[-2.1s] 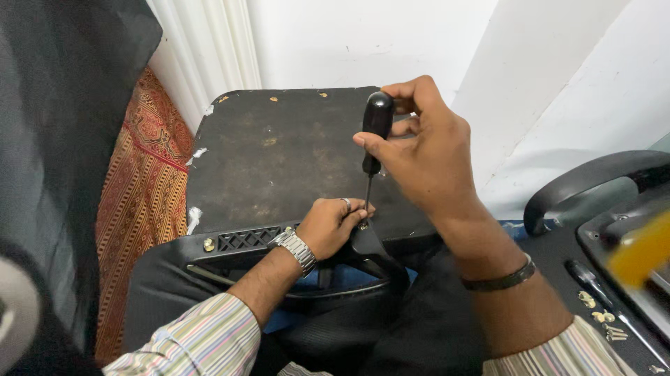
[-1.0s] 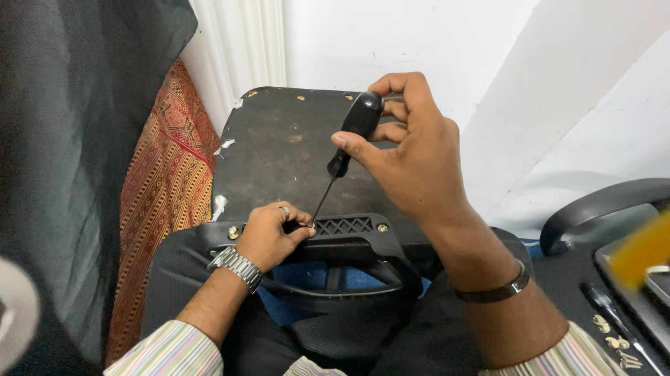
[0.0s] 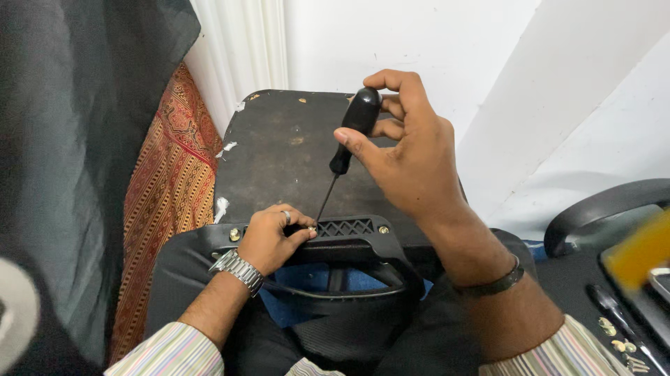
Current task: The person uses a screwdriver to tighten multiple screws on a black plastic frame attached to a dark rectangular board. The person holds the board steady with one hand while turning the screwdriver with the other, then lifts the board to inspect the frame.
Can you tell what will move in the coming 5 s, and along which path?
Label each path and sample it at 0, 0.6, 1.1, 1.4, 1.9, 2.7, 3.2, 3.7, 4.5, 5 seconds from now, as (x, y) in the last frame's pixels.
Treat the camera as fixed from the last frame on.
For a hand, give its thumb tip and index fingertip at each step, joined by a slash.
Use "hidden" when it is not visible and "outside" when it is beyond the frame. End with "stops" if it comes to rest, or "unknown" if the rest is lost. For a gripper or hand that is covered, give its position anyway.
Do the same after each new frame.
black-handled screwdriver: (345, 149) (331, 151) (333, 154) (331, 157) (321, 157) (313, 159) (318, 157) (311, 159) (316, 157) (310, 159)
brass screw: (313, 232) (310, 236) (314, 235) (310, 233) (301, 232) stops
left hand: (313, 233)/(311, 224) (333, 171)/(334, 142) (328, 177)/(334, 166) (334, 195)/(326, 176) (323, 183)/(320, 160) (320, 190)/(323, 174) (324, 192)/(322, 158) (318, 185)/(321, 168) (315, 188)/(320, 151) (314, 188)/(314, 162)
right hand: (339, 127)/(365, 80) (314, 144)/(328, 95) (297, 142)/(341, 99) (307, 147)/(333, 111) (314, 153)/(305, 104) (290, 160)/(314, 115) (306, 151)/(323, 114) (286, 152)/(300, 108) (289, 161)/(304, 93) (293, 159)/(303, 112)

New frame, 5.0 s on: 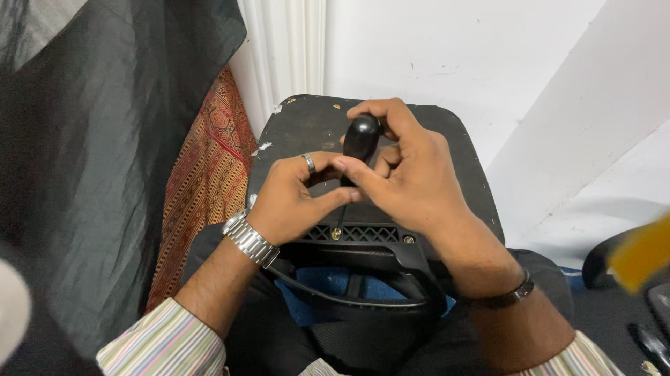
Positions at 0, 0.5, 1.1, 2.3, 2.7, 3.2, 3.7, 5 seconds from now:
black-handled screwdriver: (354, 163) (377, 169) (374, 178) (392, 172) (393, 177) (384, 171) (373, 167) (360, 166)
brass screw: (336, 233) (343, 236) (346, 234) (345, 235) (351, 235) (351, 235) (343, 236) (345, 236)
left hand: (354, 191)/(356, 166) (306, 181)/(301, 163) (258, 195)/(249, 201) (261, 204)/(250, 205) (262, 205)/(254, 207) (335, 224)/(338, 207) (357, 211)/(357, 190) (355, 193)/(363, 173)
right hand: (338, 162)/(353, 117) (345, 162)/(384, 125) (366, 185)/(377, 158) (380, 147)/(408, 146) (367, 168)/(372, 138) (371, 164)/(386, 137) (358, 145)/(386, 132) (347, 159)/(360, 123)

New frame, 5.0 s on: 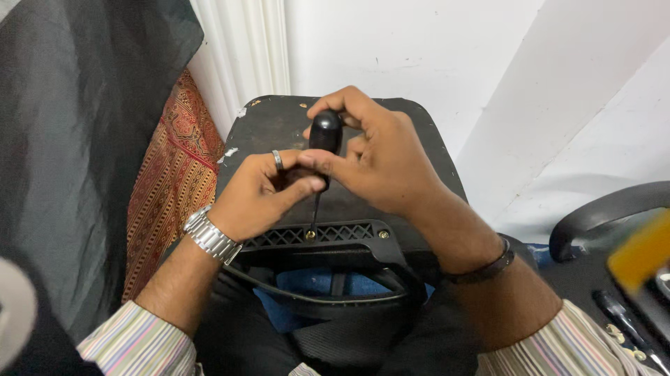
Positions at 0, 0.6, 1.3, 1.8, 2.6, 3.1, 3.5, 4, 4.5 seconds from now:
left hand: (321, 191)/(328, 169) (314, 192)/(322, 174) (317, 226)/(318, 215) (319, 230)/(317, 222) (320, 232)/(322, 220) (324, 182)/(316, 163) (310, 182)/(319, 161) (316, 192)/(318, 172) (311, 185)/(320, 176)
right hand: (304, 157)/(315, 120) (299, 162)/(318, 128) (295, 161)/(317, 103) (307, 172)/(304, 124) (281, 170)/(304, 113) (301, 156)/(325, 116) (282, 160)/(295, 101) (289, 154)/(309, 102) (286, 158)/(304, 115)

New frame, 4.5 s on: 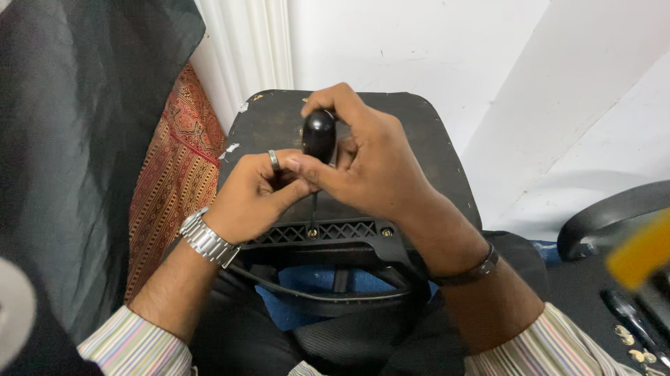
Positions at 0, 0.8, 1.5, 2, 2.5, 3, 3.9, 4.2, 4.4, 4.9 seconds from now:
left hand: (310, 184)/(320, 175) (321, 225)/(320, 215) (317, 224)/(313, 222) (322, 179)/(331, 169) (322, 194)/(327, 178) (317, 192)/(323, 171) (319, 197)/(323, 183) (318, 203)/(317, 180) (319, 199)/(311, 190) (311, 207)/(310, 196)
right hand: (284, 157)/(301, 113) (302, 146)/(293, 97) (290, 168)/(287, 113) (302, 156)/(303, 117) (293, 154)/(324, 121) (297, 160)/(290, 125) (301, 172)/(327, 129) (299, 166)/(308, 124) (302, 170)/(296, 112) (290, 161)/(281, 109)

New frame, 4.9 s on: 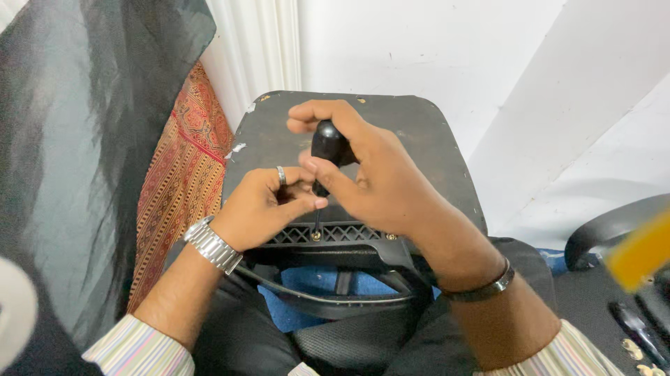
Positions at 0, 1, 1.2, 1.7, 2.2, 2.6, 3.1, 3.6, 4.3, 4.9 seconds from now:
black-handled screwdriver: (325, 168) (320, 167) (321, 166) (313, 166) (304, 168) (310, 159) (305, 168) (304, 171) (322, 154) (314, 161)
left hand: (317, 207)/(317, 197) (323, 223)/(325, 216) (323, 223)/(325, 216) (321, 222)/(325, 218) (319, 224)/(326, 220) (317, 222)/(326, 219) (318, 224)/(326, 220) (320, 227)/(327, 221) (321, 187)/(330, 180) (318, 202)/(323, 203)
right hand: (300, 161)/(293, 108) (297, 165)/(302, 118) (305, 165)/(305, 110) (298, 163)/(288, 101) (298, 169)/(278, 109) (297, 157)/(288, 89) (293, 167)/(289, 110) (291, 176)/(288, 114) (312, 147)/(313, 82) (301, 158)/(294, 100)

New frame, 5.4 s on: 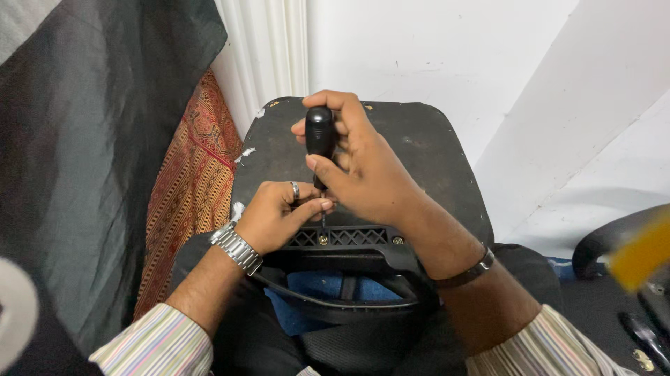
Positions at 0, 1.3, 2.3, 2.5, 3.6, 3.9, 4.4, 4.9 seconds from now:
black-handled screwdriver: (320, 160) (328, 156) (334, 171) (330, 164) (326, 165) (314, 169) (317, 167) (327, 170)
left hand: (325, 205)/(328, 204) (326, 218)/(332, 217) (326, 224)/(331, 228) (326, 223)/(332, 227) (322, 223)/(329, 224) (320, 214)/(327, 207) (322, 198)/(320, 190) (323, 192)/(331, 178)
right hand: (306, 156)/(304, 96) (320, 154)/(319, 88) (312, 103)/(323, 137) (309, 88)/(312, 134) (324, 99)/(311, 131) (323, 94)/(301, 122) (298, 145)/(287, 113) (304, 162)/(318, 130)

